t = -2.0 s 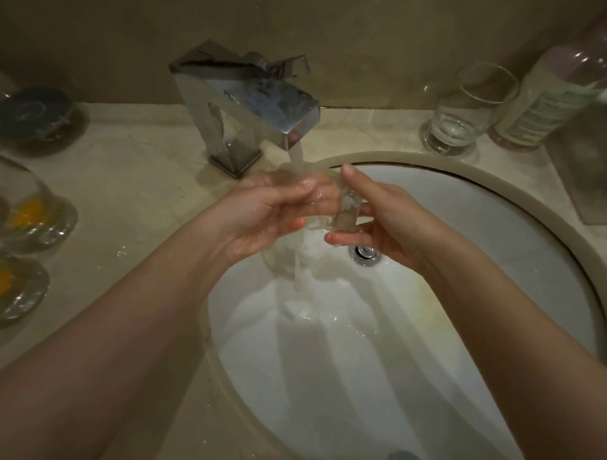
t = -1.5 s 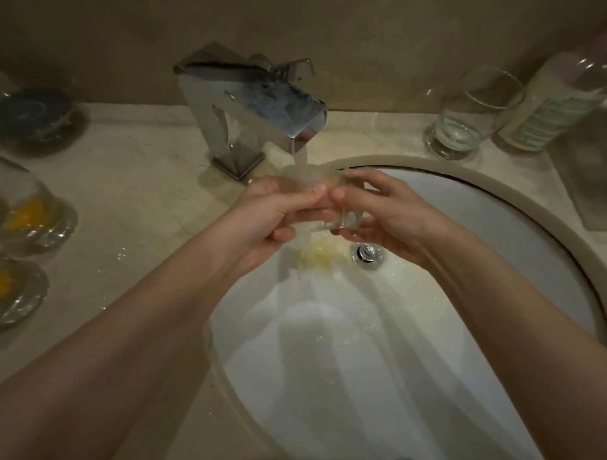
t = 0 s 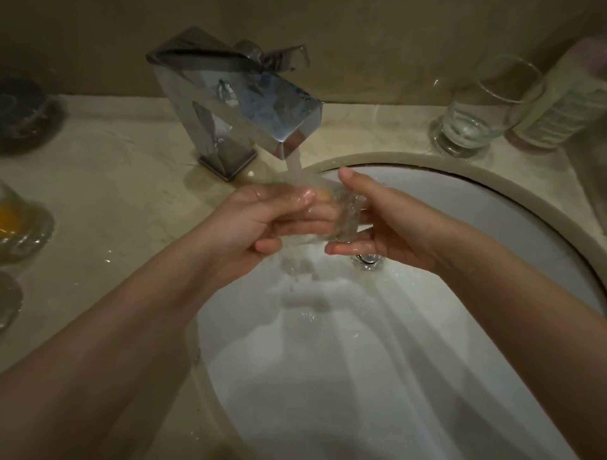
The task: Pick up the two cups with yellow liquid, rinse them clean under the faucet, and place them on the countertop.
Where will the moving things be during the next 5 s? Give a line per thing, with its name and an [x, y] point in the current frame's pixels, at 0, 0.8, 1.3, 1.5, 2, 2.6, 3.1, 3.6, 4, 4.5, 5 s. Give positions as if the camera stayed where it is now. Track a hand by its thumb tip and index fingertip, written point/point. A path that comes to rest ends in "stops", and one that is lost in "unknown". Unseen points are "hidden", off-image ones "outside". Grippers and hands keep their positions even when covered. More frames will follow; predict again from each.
clear drinking glass: [321, 211] [317, 207] [320, 206] [320, 208] [328, 214] [310, 236] [302, 226] [301, 226] [303, 227] [311, 227] [306, 229]
left hand: [313, 192]/[327, 198] [310, 207]/[321, 191] [314, 200]/[330, 192] [314, 200]/[329, 191] [324, 221]/[342, 211] [301, 203]/[291, 202] [306, 186]/[291, 181] [293, 186]/[286, 180] [284, 188]/[293, 186] [288, 182]/[292, 178] [282, 188]/[292, 182]
right hand: [328, 185]/[311, 203] [326, 177]/[310, 197] [320, 199]/[310, 197] [321, 205]/[312, 193] [326, 194]/[313, 201] [326, 214]/[295, 233] [323, 201]/[313, 171] [318, 205]/[317, 161] [316, 208]/[313, 165] [323, 204]/[316, 169] [322, 202]/[317, 168]

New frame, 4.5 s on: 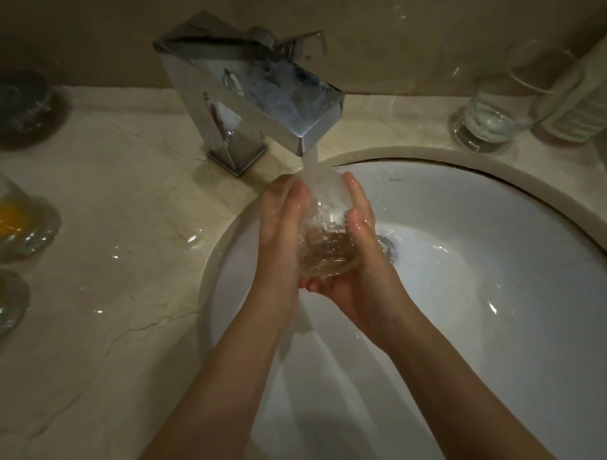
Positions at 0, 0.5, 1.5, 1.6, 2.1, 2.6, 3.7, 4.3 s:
clear drinking glass: [325, 226] [320, 227] [311, 229] [309, 227] [320, 232] [318, 240] [321, 259] [408, 329]
left hand: [302, 179]/[305, 173] [296, 185]/[304, 178] [295, 189]/[305, 193] [305, 186]/[306, 184] [358, 225]/[315, 192] [361, 228]/[307, 191] [359, 256]/[301, 199] [430, 253]/[410, 299]
right hand: [339, 203]/[332, 165] [340, 200]/[333, 164] [327, 203]/[317, 163] [323, 201]/[318, 159] [325, 226]/[363, 159] [369, 116]/[369, 97] [355, 58]/[358, 50] [435, 240]/[412, 290]

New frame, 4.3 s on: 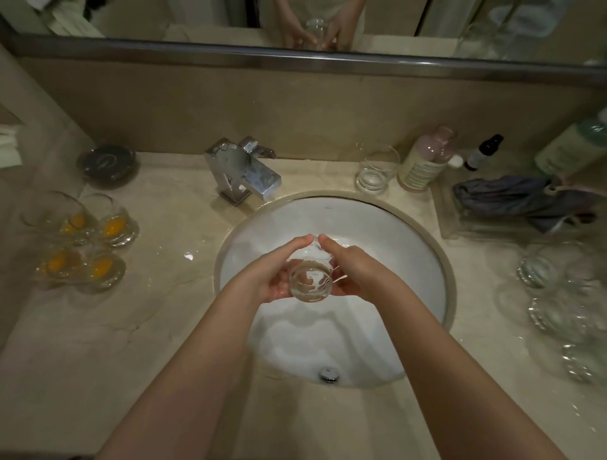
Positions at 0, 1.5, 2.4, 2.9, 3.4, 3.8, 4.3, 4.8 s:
clear drinking glass: [310, 275] [327, 202] [468, 328] [512, 335] [505, 332] [500, 336] stops
clear drinking glass: [377, 170] [382, 175] [554, 359] [578, 352] [553, 344] [547, 342] [540, 341] [540, 341]
left hand: [315, 240]/[313, 263] [353, 214]/[318, 182] [492, 362]/[473, 292] [542, 375]/[508, 303] [533, 369]/[502, 305] [525, 375]/[495, 311] [523, 376]/[493, 313] [529, 377]/[493, 310]
right hand: [317, 235]/[317, 261] [366, 174]/[397, 164] [535, 365]/[585, 351] [577, 380]/outside [558, 369]/[587, 324] [555, 369]/[583, 322] [549, 368]/[581, 325] [554, 368]/[587, 331]

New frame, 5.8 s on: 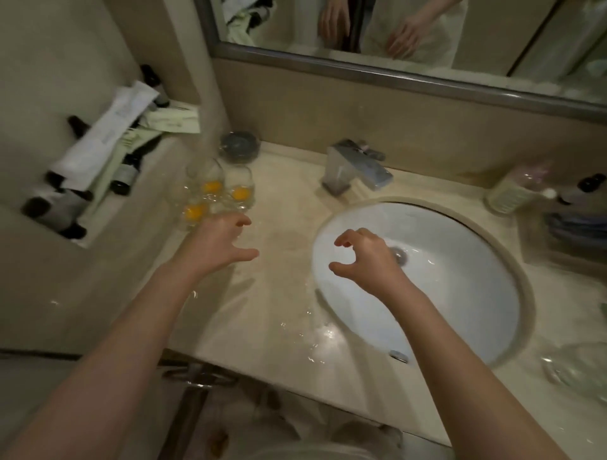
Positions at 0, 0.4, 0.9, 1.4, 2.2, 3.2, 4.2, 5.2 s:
glass with yellow liquid: [193, 209] [193, 209] [196, 210] [202, 217] [369, 237] [382, 216] [378, 210] [376, 212]
glass with yellow liquid: [226, 220] [226, 220] [227, 217] [239, 224] [405, 245] [427, 179] stops
left hand: [258, 255]/[250, 224] [201, 219]/[195, 184] [195, 217]/[197, 178] [214, 236]/[202, 194] [388, 253]/[368, 210] [395, 231]/[384, 198] [394, 226]/[381, 198] [389, 224]/[378, 196]
right hand: [330, 263]/[336, 241] [246, 231]/[259, 212] [206, 225]/[239, 201] [220, 232]/[251, 209] [393, 250]/[421, 226] [416, 177]/[445, 164] [383, 152]/[376, 148] [404, 166]/[393, 162]

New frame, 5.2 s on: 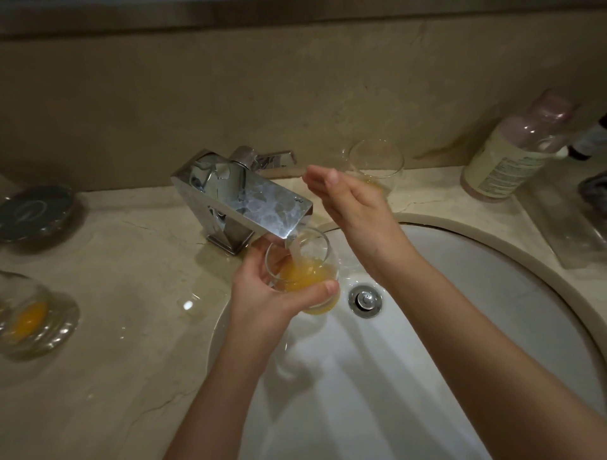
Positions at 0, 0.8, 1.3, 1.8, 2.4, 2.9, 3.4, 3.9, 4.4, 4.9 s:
glass with yellow liquid: [303, 270] [318, 267] [317, 273] [321, 264] [314, 270] [316, 271] [327, 268] [323, 271] [320, 273] [319, 276]
left hand: [334, 292]/[299, 237] [322, 275]/[322, 267] [308, 257]/[327, 255] [312, 254]/[331, 247] [307, 263]/[321, 257] [303, 263]/[321, 255] [317, 262]/[329, 247] [314, 261]/[328, 254] [313, 264]/[327, 256] [310, 264]/[323, 256]
right hand: [324, 172]/[305, 168] [323, 251]/[319, 246] [331, 262]/[325, 248] [325, 257]/[318, 244] [319, 254]/[309, 254] [323, 274]/[318, 247] [329, 238]/[316, 259] [322, 271]/[319, 250] [321, 260]/[318, 250] [329, 244]/[312, 264]

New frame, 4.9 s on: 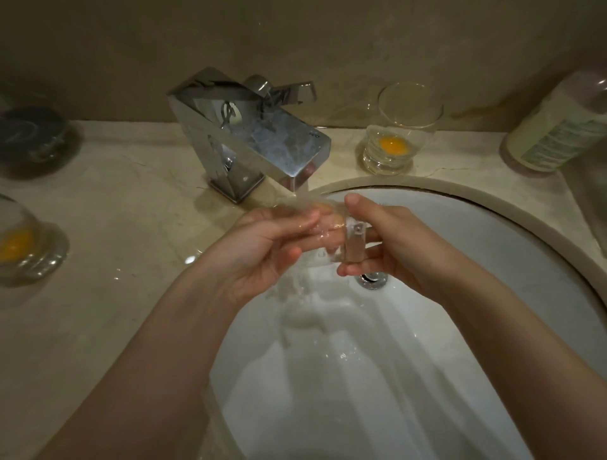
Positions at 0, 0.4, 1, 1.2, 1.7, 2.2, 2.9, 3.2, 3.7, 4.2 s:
glass with yellow liquid: [327, 233] [328, 234] [321, 234] [314, 237] [306, 245] [303, 245] [312, 240] stops
left hand: [319, 217]/[334, 212] [323, 218]/[339, 214] [308, 220]/[302, 218] [299, 204]/[300, 208] [299, 197]/[298, 197] [312, 202]/[300, 197] [318, 199]/[314, 208] [321, 205]/[296, 190] [319, 204]/[299, 189] [319, 205]/[300, 195]
right hand: [342, 200]/[320, 221] [340, 211]/[326, 219] [337, 224]/[310, 222] [332, 205]/[314, 192] [304, 229]/[318, 179] [295, 240]/[316, 186] [315, 232]/[325, 182] [301, 238]/[322, 177] [303, 242]/[330, 176] [299, 244]/[329, 179]

